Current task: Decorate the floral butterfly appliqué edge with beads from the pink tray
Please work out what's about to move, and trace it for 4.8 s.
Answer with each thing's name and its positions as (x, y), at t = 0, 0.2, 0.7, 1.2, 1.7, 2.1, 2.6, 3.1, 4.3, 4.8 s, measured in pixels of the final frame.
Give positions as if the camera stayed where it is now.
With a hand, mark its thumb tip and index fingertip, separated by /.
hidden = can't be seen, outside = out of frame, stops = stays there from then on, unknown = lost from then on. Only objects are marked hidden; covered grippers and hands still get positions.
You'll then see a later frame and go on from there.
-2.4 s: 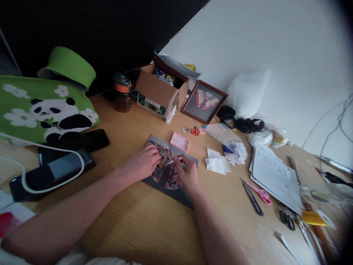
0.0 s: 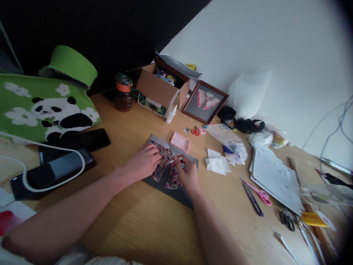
slim metal tweezers: (174, 160) (174, 160) (176, 159) (192, 138) (188, 140) (188, 141) (188, 141) (186, 142) (178, 159) (175, 161)
right hand: (175, 156)/(173, 162) (175, 156)/(173, 162) (176, 156)/(173, 161) (194, 131)/(191, 139) (190, 136)/(188, 143) (190, 136)/(188, 144) (189, 135)/(187, 144) (187, 137)/(185, 144) (179, 155)/(176, 160) (176, 156)/(173, 162)

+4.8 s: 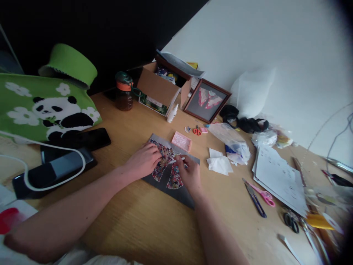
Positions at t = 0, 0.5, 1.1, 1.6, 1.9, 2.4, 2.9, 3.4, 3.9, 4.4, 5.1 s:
slim metal tweezers: (176, 160) (175, 161) (175, 161) (176, 160) (178, 158) (178, 158) (188, 140) stops
right hand: (177, 156)/(174, 162) (176, 156)/(174, 163) (176, 156)/(173, 162) (176, 156)/(173, 161) (179, 155)/(176, 159) (180, 155)/(176, 160) (190, 133)/(187, 141) (188, 136)/(186, 143) (188, 137)/(185, 143) (191, 136)/(188, 142) (188, 138)/(185, 143)

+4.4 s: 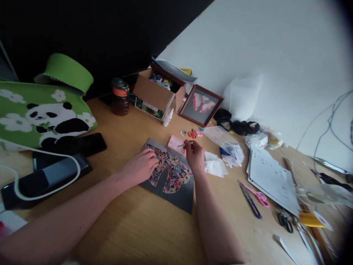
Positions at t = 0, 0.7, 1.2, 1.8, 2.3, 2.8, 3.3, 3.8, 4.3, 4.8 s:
slim metal tweezers: (185, 145) (183, 146) (183, 146) (183, 146) (182, 158) (171, 166) (171, 167) (170, 168) (169, 169) (168, 170)
right hand: (186, 140)/(183, 146) (183, 141)/(181, 146) (184, 141)/(181, 147) (185, 141)/(182, 146) (183, 153)/(179, 157) (172, 164)/(169, 169) (171, 165)/(168, 170) (171, 165)/(168, 169) (169, 166)/(167, 172) (169, 166)/(167, 173)

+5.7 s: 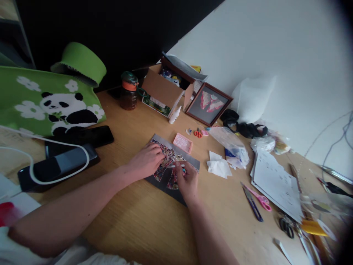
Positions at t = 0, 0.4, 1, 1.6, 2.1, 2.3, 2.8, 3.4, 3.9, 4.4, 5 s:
slim metal tweezers: (175, 166) (174, 166) (175, 166) (181, 165) (213, 163) (215, 159) (215, 157) (214, 156) (205, 136) (193, 141) (190, 142)
left hand: (162, 159)/(163, 160) (163, 159)/(164, 160) (163, 159)/(164, 160) (163, 159)/(164, 160) (163, 155)/(164, 155) (161, 148)/(164, 149) (160, 146)/(163, 146) (160, 145)/(163, 145) (160, 146)/(164, 146) (162, 150)/(165, 151) (162, 151)/(166, 152)
right hand: (177, 162)/(174, 167) (176, 162)/(172, 167) (176, 162)/(172, 167) (183, 162)/(179, 165) (221, 161)/(213, 160) (219, 159)/(212, 158) (218, 157)/(212, 155) (218, 158)/(212, 157) (206, 134)/(201, 135) (195, 139)/(191, 142) (191, 141)/(188, 143)

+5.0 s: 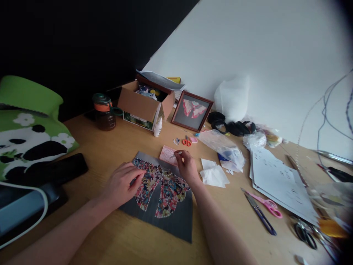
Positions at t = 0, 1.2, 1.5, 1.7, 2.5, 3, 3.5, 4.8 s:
slim metal tweezers: (175, 155) (176, 154) (175, 156) (175, 156) (174, 157) (174, 157) (178, 155) (157, 184)
left hand: (141, 173)/(146, 174) (143, 174)/(147, 174) (144, 176)/(147, 176) (143, 175)/(147, 175) (143, 175)/(147, 175) (143, 176)/(147, 175) (143, 175)/(147, 175) (137, 169)/(141, 167)
right hand: (176, 153)/(174, 156) (177, 152)/(175, 155) (176, 154)/(174, 156) (177, 153)/(175, 156) (174, 155)/(175, 161) (176, 154)/(176, 160) (180, 152)/(178, 157) (158, 181)/(158, 188)

